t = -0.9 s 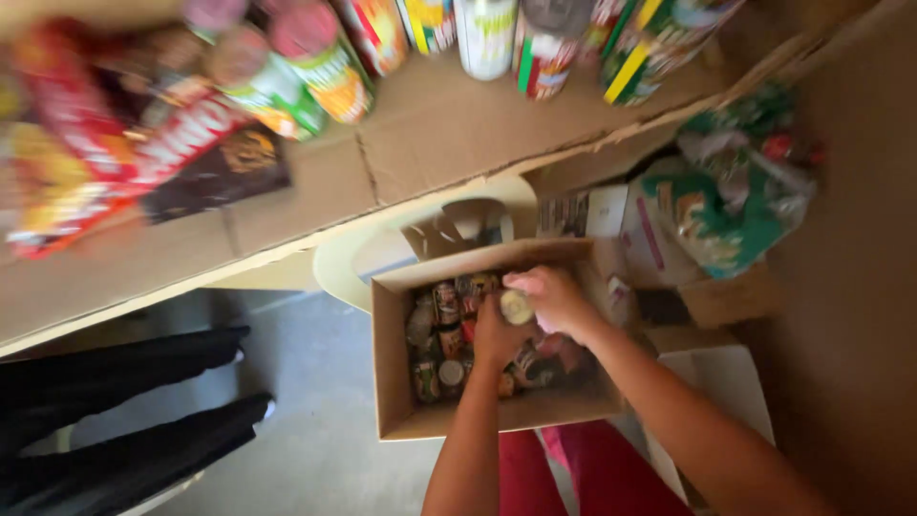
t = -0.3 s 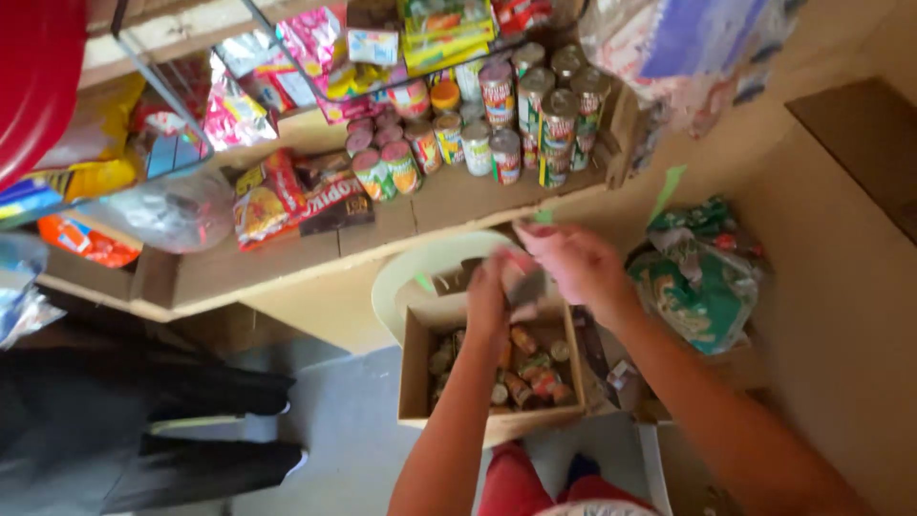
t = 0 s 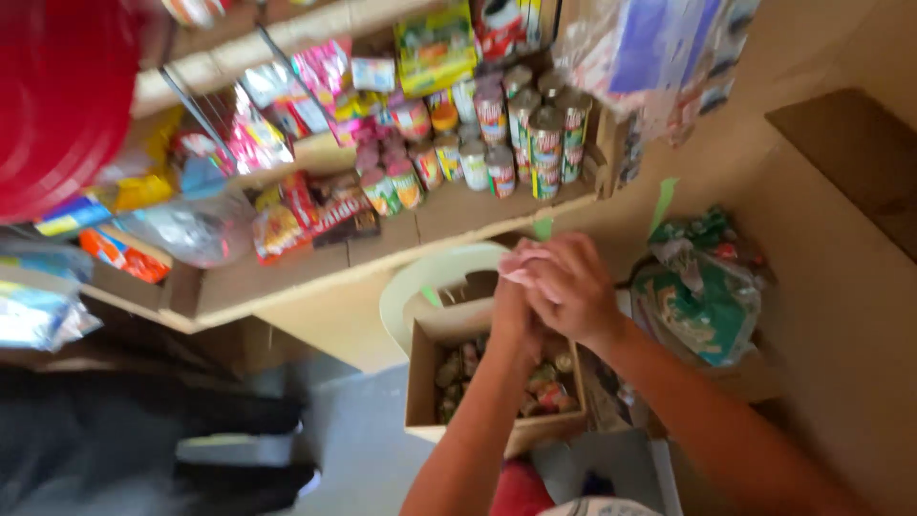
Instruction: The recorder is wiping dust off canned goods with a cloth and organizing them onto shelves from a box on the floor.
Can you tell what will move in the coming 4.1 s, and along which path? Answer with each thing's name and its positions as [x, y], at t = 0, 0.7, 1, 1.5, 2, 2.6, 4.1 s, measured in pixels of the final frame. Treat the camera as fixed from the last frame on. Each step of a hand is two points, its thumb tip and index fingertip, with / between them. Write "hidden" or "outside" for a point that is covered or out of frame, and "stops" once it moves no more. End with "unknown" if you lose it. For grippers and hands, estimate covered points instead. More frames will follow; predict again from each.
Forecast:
Lucky 7 can with blue rim band: [503, 256] [443, 109] outside outside outside outside outside
pink cloth: [524, 269] [517, 100] outside outside outside outside hidden
left hand: [523, 249]/[538, 253] [478, 132]/[411, 74] outside outside outside outside outside
right hand: [528, 277]/[529, 263] [494, 151]/[480, 40] [273, 5]/outside outside outside outside outside

